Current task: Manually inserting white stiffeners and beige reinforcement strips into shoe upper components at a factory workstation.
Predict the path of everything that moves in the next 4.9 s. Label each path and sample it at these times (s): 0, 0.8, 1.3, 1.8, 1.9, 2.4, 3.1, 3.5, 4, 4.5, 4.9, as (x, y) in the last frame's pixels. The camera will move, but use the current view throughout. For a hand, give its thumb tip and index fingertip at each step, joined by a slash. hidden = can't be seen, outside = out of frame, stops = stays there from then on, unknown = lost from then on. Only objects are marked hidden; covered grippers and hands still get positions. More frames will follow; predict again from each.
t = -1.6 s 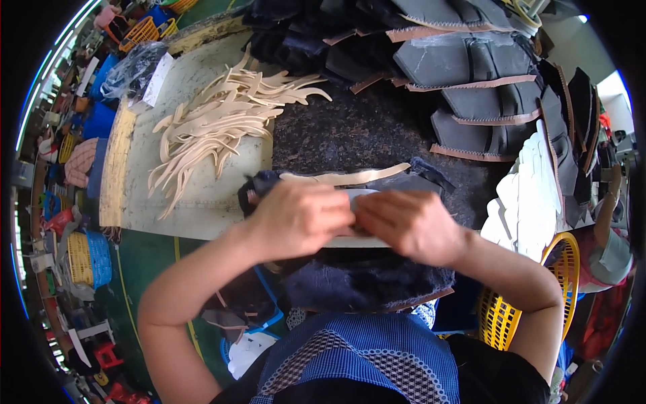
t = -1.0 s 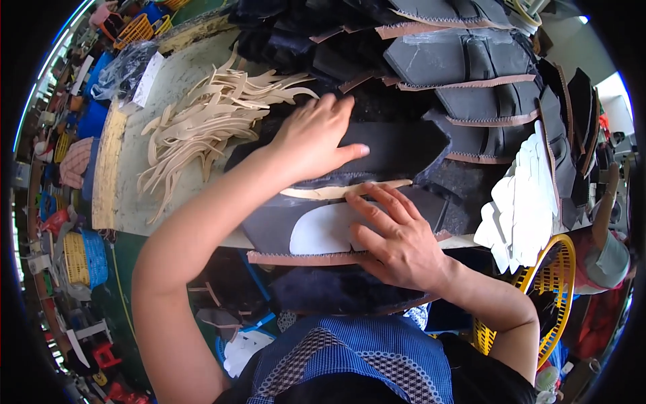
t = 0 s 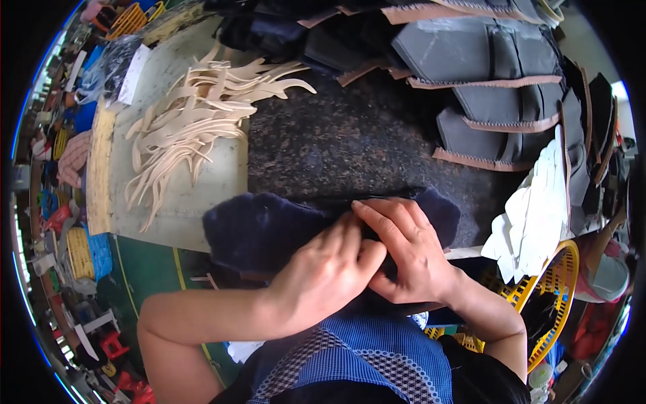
gray shoe upper with navy fur lining: (328, 232) (334, 240) (334, 277) (327, 298) stops
gray shoe upper with navy fur lining: (474, 5) (474, 5) (474, 5) outside outside (384, 201) stops
left hand: (348, 264)/(349, 249) (241, 220)/(277, 215) (239, 169)/(284, 166) outside outside (199, 182)/(187, 168) (166, 150)/(156, 138) (158, 137)/(163, 133) (134, 139)/(155, 138) (143, 144)/(161, 145) (152, 151)/(145, 150)
right hand: (377, 271)/(361, 208) (351, 281)/(314, 224) (379, 306)/(370, 292) (404, 304)/(407, 286) (422, 295)/(428, 282) (320, 180)/(290, 165) (162, 136)/(155, 131) (159, 139)/(143, 133) (151, 162)/(138, 148) (145, 139)/(151, 139) (145, 132)/(150, 128)

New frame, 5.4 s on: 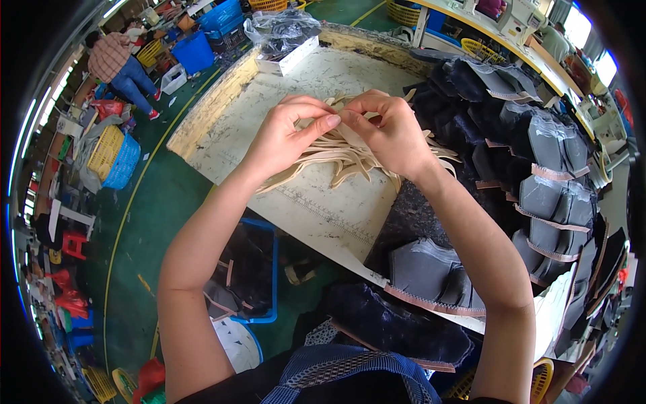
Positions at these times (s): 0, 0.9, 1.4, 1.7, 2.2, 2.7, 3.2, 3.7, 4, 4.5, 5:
gray shoe upper with navy fur lining: (440, 278) (440, 278) (440, 278) (440, 278) (427, 291) (421, 303) (422, 300) (408, 308) (413, 304) (412, 295) (424, 265)
beige reinforcement strip: (341, 117) (416, 120) (501, 259) (543, 277) (454, 301) (458, 289) (461, 292) (451, 290) (457, 285) (462, 288) (446, 247)
left hand: (337, 124)/(335, 118) (302, 136)/(295, 137) (494, 274)/(486, 265) (443, 255)/(453, 229) (430, 292)/(441, 266) (435, 290)/(441, 277) (433, 297)/(469, 262) (440, 300)/(447, 280) (442, 292)/(454, 273) (435, 283)/(451, 272) (479, 336)/(508, 328)
right hand: (346, 115)/(345, 114) (460, 119)/(455, 118) (539, 247)/(520, 227) (557, 269)/(544, 262) (468, 304)/(466, 300) (465, 295)/(476, 286) (465, 296)/(479, 278) (457, 301)/(468, 285) (474, 300)/(481, 292) (474, 292)/(484, 280) (528, 324)/(542, 319)

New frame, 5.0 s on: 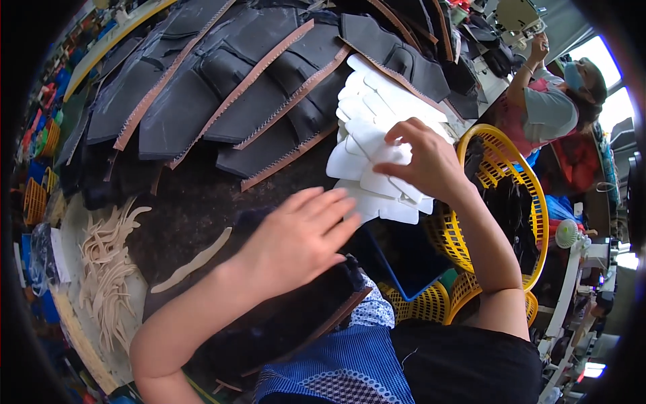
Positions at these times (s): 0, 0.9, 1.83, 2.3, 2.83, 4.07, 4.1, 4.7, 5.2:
gray shoe upper with navy fur lining: (222, 265) (222, 265) (222, 265) (222, 265) (209, 285) (225, 269) (226, 267) (223, 295) (195, 280)
white notched stiffener: (382, 157) (466, 104) (214, 285) (216, 290) (212, 271) (243, 299) (243, 297) (235, 296) (228, 295)
left hand: (335, 257)/(350, 214) (366, 231)/(372, 184) (187, 287)/(191, 301) (214, 315)/(182, 299) (209, 279)/(197, 280) (223, 246)/(207, 245) (223, 248)/(206, 244) (252, 304)/(243, 293) (160, 309)/(167, 270)
right hand: (385, 164)/(394, 140) (467, 111)/(454, 109) (231, 247)/(248, 260) (250, 274)/(249, 251) (231, 272)/(215, 260) (279, 308)/(251, 264) (281, 305)/(257, 256) (265, 297)/(218, 257) (230, 250)/(238, 259)

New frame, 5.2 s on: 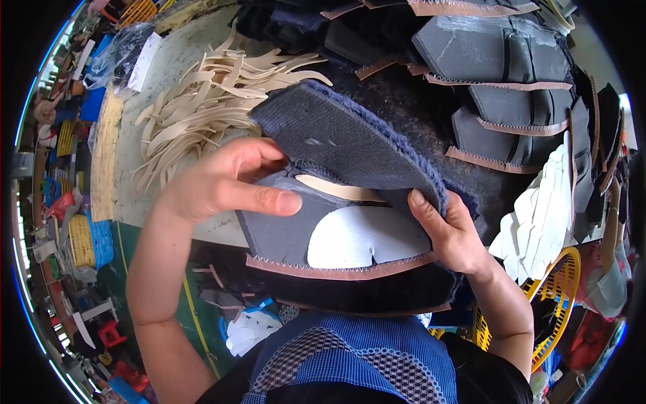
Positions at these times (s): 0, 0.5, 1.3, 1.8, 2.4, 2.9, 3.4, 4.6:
gray shoe upper with navy fur lining: (348, 197) (345, 227) (351, 227) (361, 265) (356, 297) stops
gray shoe upper with navy fur lining: (469, 5) (469, 5) (469, 5) (469, 5) outside (342, 244) stops
left hand: (293, 205)/(313, 161) (300, 209)/(304, 191) (262, 198)/(293, 198) (302, 162)/(322, 162) outside (243, 195)/(225, 158) (183, 134)/(176, 121) (230, 140)/(220, 137)
right hand: (407, 197)/(393, 206) (381, 255)/(353, 213) (356, 266)/(321, 219) (392, 304)/(385, 289) (432, 298)/(432, 285) (338, 228)/(310, 212) (216, 139)/(196, 132) (227, 62)/(228, 69)

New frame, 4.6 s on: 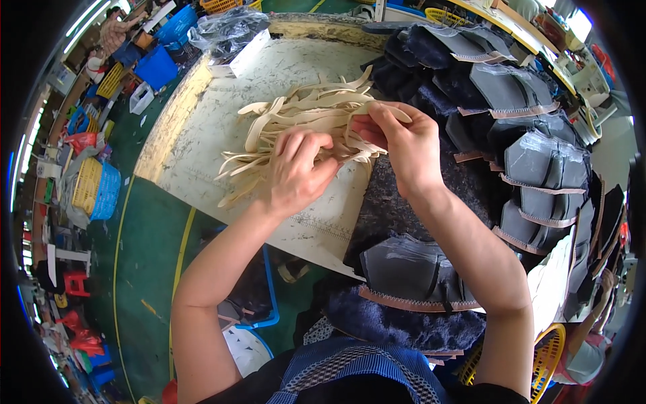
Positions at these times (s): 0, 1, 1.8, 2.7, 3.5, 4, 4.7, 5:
gray shoe upper with navy fur lining: (424, 275) (448, 284) (448, 295) (447, 298) (477, 267) (493, 271) stops
beige reinforcement strip: (371, 109) (494, 271) (437, 277) (435, 270) (434, 227) stops
white notched stiffener: hidden hidden hidden hidden hidden (533, 315) (586, 302) (525, 308)
left hand: (332, 167)/(329, 162) (405, 275)/(408, 252) (411, 284)/(418, 273) (431, 280)/(437, 264) (402, 280)/(445, 249) (423, 283)/(468, 251) (496, 326)/(520, 309) (540, 278)/(523, 291)
right hand: (373, 106)/(364, 109) (502, 277)/(497, 279) (451, 281)/(460, 271) (451, 281)/(460, 263) (469, 282)/(489, 260) (519, 330)/(544, 305) (573, 323)/(574, 315) (532, 330)/(551, 309)

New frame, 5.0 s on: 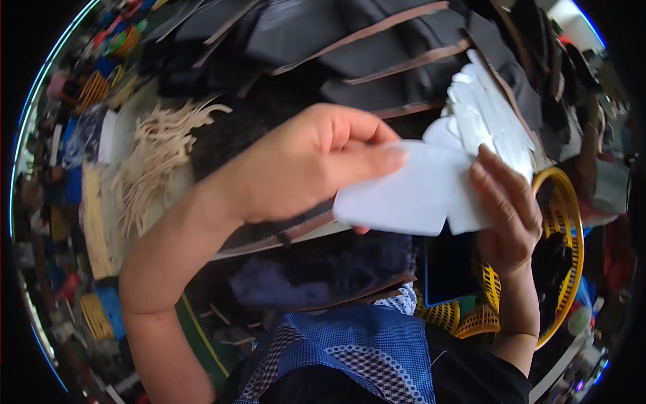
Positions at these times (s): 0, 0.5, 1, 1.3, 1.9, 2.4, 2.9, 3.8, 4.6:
gray shoe upper with navy fur lining: (273, 227) (273, 227) (279, 206) (269, 207) (257, 194) (251, 186) (265, 190) (280, 216) (254, 190)
beige reinforcement strip: (266, 170) (266, 170) (266, 170) (266, 170) (265, 168) (267, 178) (269, 188) hidden (237, 191)
white notched stiffener: (419, 189) (271, 211) (286, 209) (278, 212) hidden hidden (281, 211) hidden (281, 221)
left hand: (386, 139)/(400, 168) (234, 214)/(234, 229) (247, 217)/(228, 217) (283, 257)/(258, 197) (257, 189)/(249, 168) (230, 148)/(245, 148) (277, 249)/(273, 234) (300, 227)/(297, 207) (216, 202)/(225, 185)
right hand: (472, 207)/(477, 164) (297, 182)/(318, 191) (310, 177)/(329, 168) (310, 231)/(276, 195) (293, 187)/(280, 172) (283, 131)/(270, 126) (318, 237)/(298, 220) (337, 250)/(338, 196) (308, 199)/(304, 198)

